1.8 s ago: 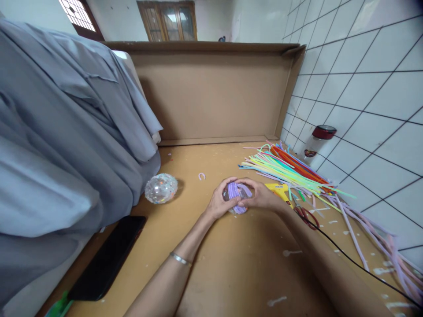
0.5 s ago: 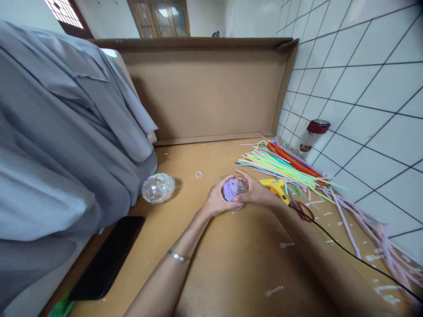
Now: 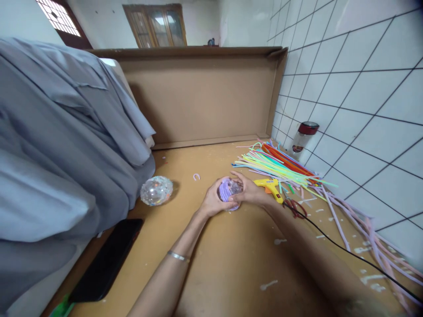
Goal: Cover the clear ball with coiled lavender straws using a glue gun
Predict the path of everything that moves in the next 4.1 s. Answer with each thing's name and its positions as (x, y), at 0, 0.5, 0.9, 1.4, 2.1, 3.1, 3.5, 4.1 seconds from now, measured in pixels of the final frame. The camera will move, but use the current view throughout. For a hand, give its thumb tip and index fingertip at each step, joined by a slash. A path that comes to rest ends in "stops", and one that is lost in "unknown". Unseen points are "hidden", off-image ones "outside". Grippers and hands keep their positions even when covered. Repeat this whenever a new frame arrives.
yellow hot glue gun: (270, 187) (270, 187) (270, 187) (261, 184) (264, 171) (246, 168) stops
lavender straw: (227, 183) (226, 174) (223, 173) (222, 178) (216, 168) (213, 168) (217, 172) (217, 170)
right hand: (230, 201)/(230, 172) (229, 197)/(227, 173) (228, 196)/(228, 178) (255, 183)/(261, 178) (264, 177)/(275, 173) (248, 177)/(255, 173) stops

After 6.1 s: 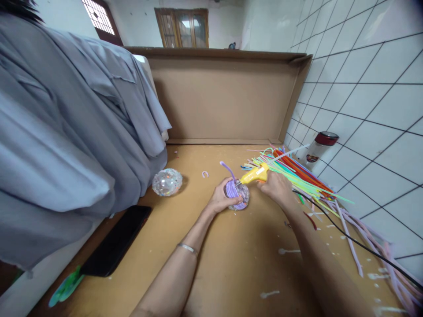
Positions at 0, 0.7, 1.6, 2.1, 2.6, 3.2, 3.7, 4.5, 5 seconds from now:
yellow hot glue gun: (257, 173) (258, 173) (258, 173) (257, 173) (258, 174) (258, 174) (267, 182) (281, 191) (281, 191)
lavender straw: (228, 169) (228, 169) (230, 170) (228, 168) (230, 169) (229, 169) (227, 168) (234, 175) (260, 179)
right hand: (258, 181)/(265, 179) (258, 181)/(266, 178) (258, 181)/(265, 178) (258, 181)/(265, 179) (259, 182)/(266, 179) (259, 181)/(266, 179) (268, 187)/(276, 185) (237, 187)/(232, 175) (244, 184)/(241, 185)

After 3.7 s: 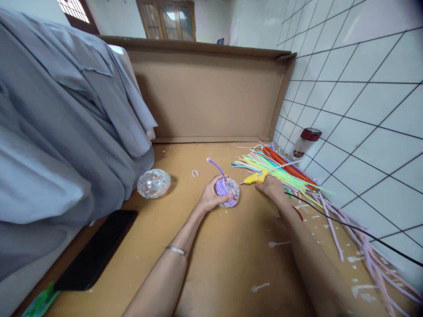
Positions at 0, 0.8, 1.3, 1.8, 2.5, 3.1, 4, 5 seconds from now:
yellow hot glue gun: (256, 178) (269, 186) stops
lavender straw: (217, 166) (224, 172) (249, 176) (251, 179) (250, 183) stops
right hand: (257, 183)/(266, 181) (226, 185)/(221, 173) (234, 182)/(231, 182) (236, 186)/(232, 187) (236, 191)/(232, 193) stops

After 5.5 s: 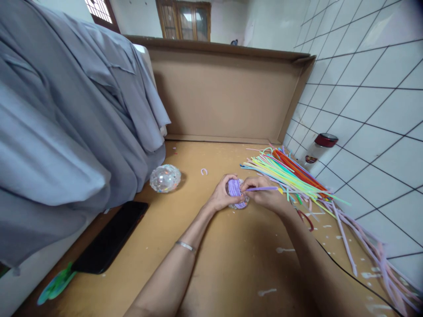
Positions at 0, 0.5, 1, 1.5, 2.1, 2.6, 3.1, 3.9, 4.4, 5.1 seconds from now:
lavender straw: (261, 188) (261, 188) (262, 189) (262, 189) (263, 187) (264, 187) (263, 186) (263, 185) (237, 175) (244, 181)
right hand: (246, 193)/(241, 195) (247, 192)/(242, 193) (247, 191)/(242, 193) (247, 191)/(242, 192) (249, 189)/(243, 191) (247, 189)/(243, 190) (247, 188)/(243, 189) (246, 188)/(244, 189) (253, 180)/(248, 178) (245, 182)/(238, 180)

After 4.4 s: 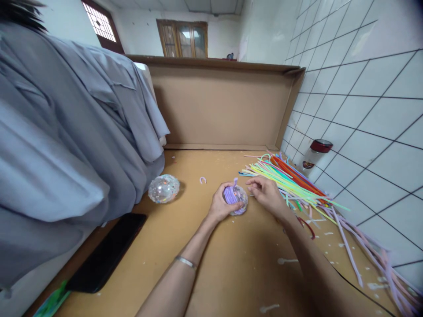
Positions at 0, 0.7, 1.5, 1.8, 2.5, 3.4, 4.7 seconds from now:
yellow hot glue gun: (280, 197) (280, 197) (268, 198) (272, 182) (256, 177) stops
lavender straw: (235, 183) (241, 190) (224, 175) (224, 174) (228, 181) (232, 181) (234, 183)
right hand: (251, 188)/(245, 186) (243, 190)/(236, 188) (269, 201)/(278, 202) (273, 187)/(282, 187) (260, 186)/(266, 182) stops

